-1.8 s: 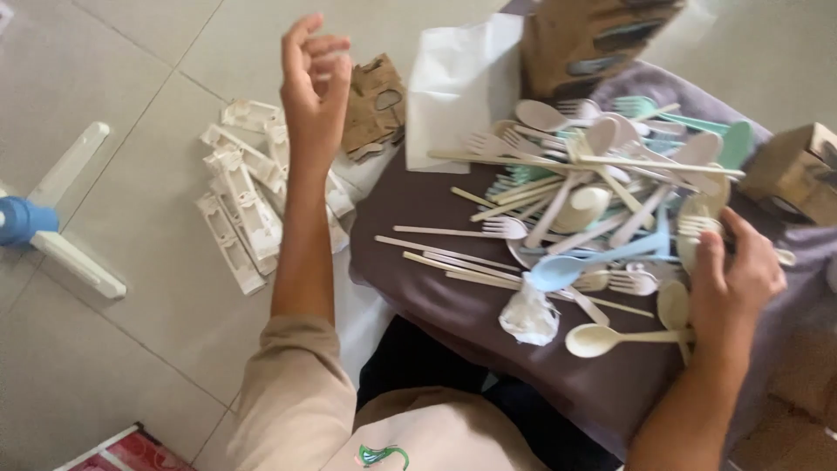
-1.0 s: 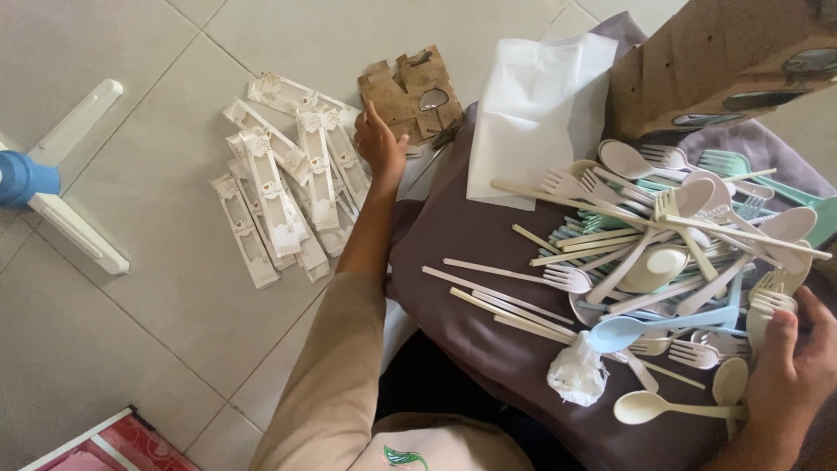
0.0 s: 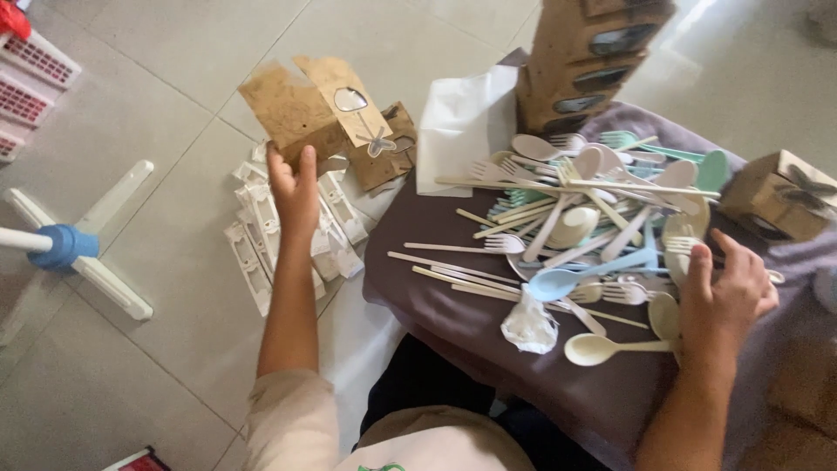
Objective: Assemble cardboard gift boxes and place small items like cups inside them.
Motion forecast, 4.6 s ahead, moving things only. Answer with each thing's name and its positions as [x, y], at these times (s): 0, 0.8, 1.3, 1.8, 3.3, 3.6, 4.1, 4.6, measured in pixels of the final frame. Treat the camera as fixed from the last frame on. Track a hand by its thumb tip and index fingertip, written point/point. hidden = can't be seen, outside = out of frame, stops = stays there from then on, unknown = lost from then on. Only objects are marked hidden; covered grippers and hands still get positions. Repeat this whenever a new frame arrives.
brown cardboard gift box: [314, 113] [818, 206] [781, 202] [751, 208] [749, 200] [751, 176] [762, 146] [785, 227]
left hand: [306, 149]/[289, 131] [767, 248]/[771, 181] [681, 217]/[707, 172] [681, 199]/[674, 189] [730, 252]/[686, 154] [726, 251]/[685, 120] [715, 234]/[652, 100] [718, 271]/[752, 173]
right hand: [701, 248]/[715, 234] [800, 272]/outside [785, 278]/[815, 273] [788, 271]/outside [699, 246]/[765, 218] [719, 251]/[768, 223] [740, 272]/[803, 236] [804, 269]/outside

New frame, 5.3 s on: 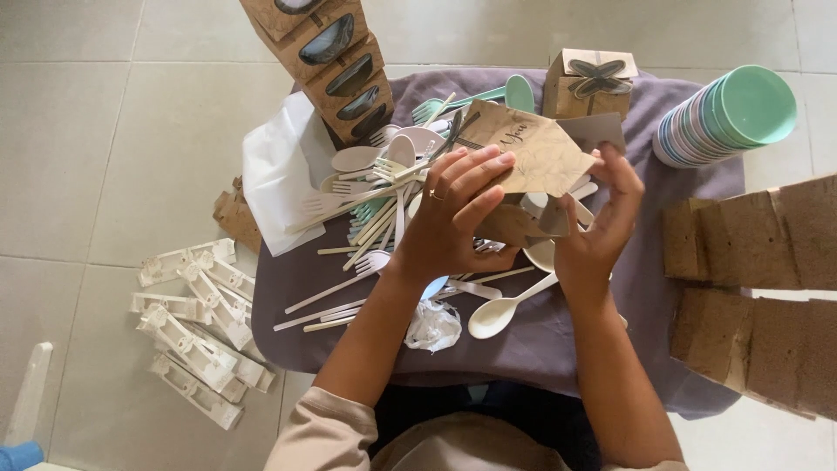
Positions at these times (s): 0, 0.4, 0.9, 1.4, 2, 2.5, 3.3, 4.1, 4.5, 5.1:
brown cardboard gift box: [530, 167] [522, 161] [520, 161] [517, 162] [524, 189] [542, 174] [523, 161] [535, 161] [536, 161] [544, 164]
left hand: [527, 241]/[508, 192] [527, 237]/[507, 192] [526, 231]/[511, 189] [522, 227]/[501, 179] [479, 259]/[418, 133] [540, 253]/[531, 174] [507, 202]/[503, 166] [519, 211]/[519, 188] [519, 210]/[519, 188] [519, 220]/[526, 190]
right hand: [557, 200]/[614, 152] [536, 199]/[565, 177] [526, 215]/[534, 190] [524, 212]/[550, 202] [538, 271]/[598, 154] [496, 263]/[619, 195] [549, 206]/[585, 202] [567, 198]/[597, 207] [573, 199]/[594, 204] [580, 187]/[617, 167]

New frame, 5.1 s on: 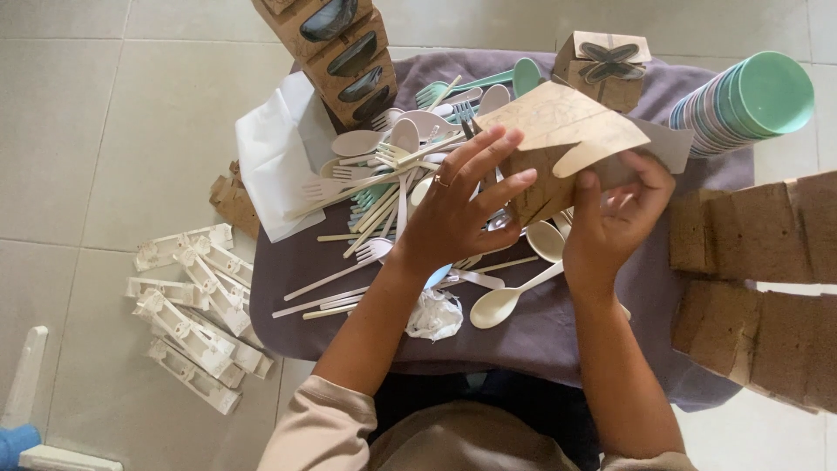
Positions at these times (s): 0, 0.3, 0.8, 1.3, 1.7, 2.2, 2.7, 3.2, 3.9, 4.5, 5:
brown cardboard gift box: [556, 150] [551, 138] [517, 132] [518, 141] [525, 145] [534, 149] [535, 155] [532, 151] [529, 147] [521, 144] [524, 151]
left hand: [527, 209]/[538, 178] [503, 185]/[506, 148] [519, 197]/[492, 129] [526, 214]/[504, 139] [534, 213]/[545, 170] [533, 220]/[547, 178] [529, 214]/[541, 174] [532, 218]/[544, 175] [531, 216]/[540, 173] [522, 207]/[520, 158] [529, 223]/[520, 161]
right hand: [592, 175]/[631, 155] [601, 176]/[616, 161] [583, 185]/[612, 146] [555, 180]/[584, 160] [574, 177]/[577, 159] [576, 182]/[563, 164] [585, 185]/[569, 182] [552, 188]/[548, 171] [553, 196]/[549, 160] [554, 198]/[551, 157] [564, 190]/[563, 156]

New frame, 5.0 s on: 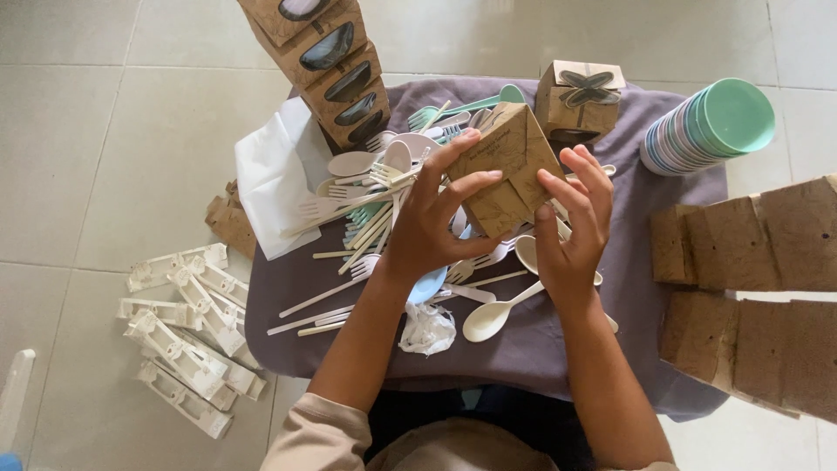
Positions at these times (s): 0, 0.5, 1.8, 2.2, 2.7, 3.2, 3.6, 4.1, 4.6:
brown cardboard gift box: [505, 167] [505, 162] [496, 155] [496, 161] [493, 158] [493, 157] [486, 155] [500, 159] [520, 150]
left hand: [513, 235]/[501, 177] [517, 234]/[504, 174] [526, 229]/[522, 202] [522, 227]/[518, 202] [521, 229]/[517, 204] [522, 229]/[518, 208] [521, 227]/[518, 208] [525, 228]/[520, 211] [507, 208]/[477, 138]
right hand: [544, 204]/[541, 172] [551, 195]/[557, 171] [506, 223]/[559, 184] [526, 230]/[523, 184] [521, 226]/[530, 188] [521, 230]/[523, 188] [520, 221]/[525, 175] [509, 225]/[546, 176] [534, 203]/[580, 158]

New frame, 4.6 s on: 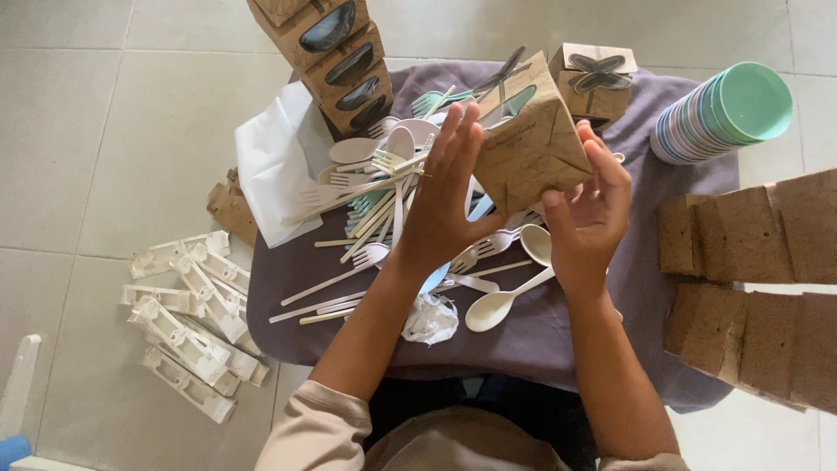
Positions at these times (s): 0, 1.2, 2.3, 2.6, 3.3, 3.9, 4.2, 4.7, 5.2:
brown cardboard gift box: [530, 137] [508, 128] [566, 139] [523, 153] [489, 155] [516, 154] [512, 149] [495, 146] [491, 145]
left hand: [514, 198]/[485, 123] [516, 204]/[473, 135] [478, 205]/[463, 121] [411, 141]/[462, 129] [500, 200]/[460, 123] [444, 158]/[426, 107] [448, 164]/[478, 133] [435, 152]/[507, 152] [431, 156]/[491, 153]
right hand: [543, 192]/[592, 145] [536, 189]/[574, 150] [530, 216]/[651, 145] [499, 216]/[588, 178] [511, 198]/[530, 189] [591, 164]/[595, 154] [574, 165]/[580, 159] [547, 183]/[545, 159] [525, 225]/[511, 184]

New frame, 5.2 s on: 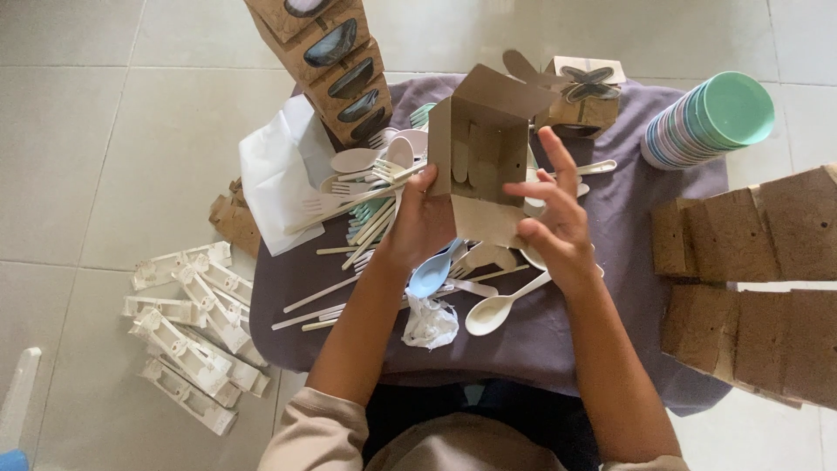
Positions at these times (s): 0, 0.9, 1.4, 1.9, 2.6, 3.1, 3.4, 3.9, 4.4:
brown cardboard gift box: [487, 154] [520, 187] [506, 171] [435, 136] [440, 141] [447, 139] [455, 139] [458, 131] [502, 151]
mint green cup: [736, 110] [736, 110] [736, 110] [736, 110] [702, 94] [700, 58] [474, 91] [455, 136] [486, 150]
left hand: [430, 165]/[487, 162] [472, 204]/[497, 157] [444, 165]/[498, 168] [378, 144]/[455, 134] [380, 150]/[435, 143] [388, 148]/[445, 142] [400, 147]/[455, 135] [407, 135]/[479, 154] [438, 159]/[494, 158]
right hand: [520, 230]/[507, 191] [540, 189]/[567, 157] [575, 168]/[576, 154] [678, 126]/[723, 57] [686, 119]/[711, 76] [686, 93]/[692, 44] [498, 143]/[482, 129] [544, 172]/[544, 156] [498, 243]/[526, 151]

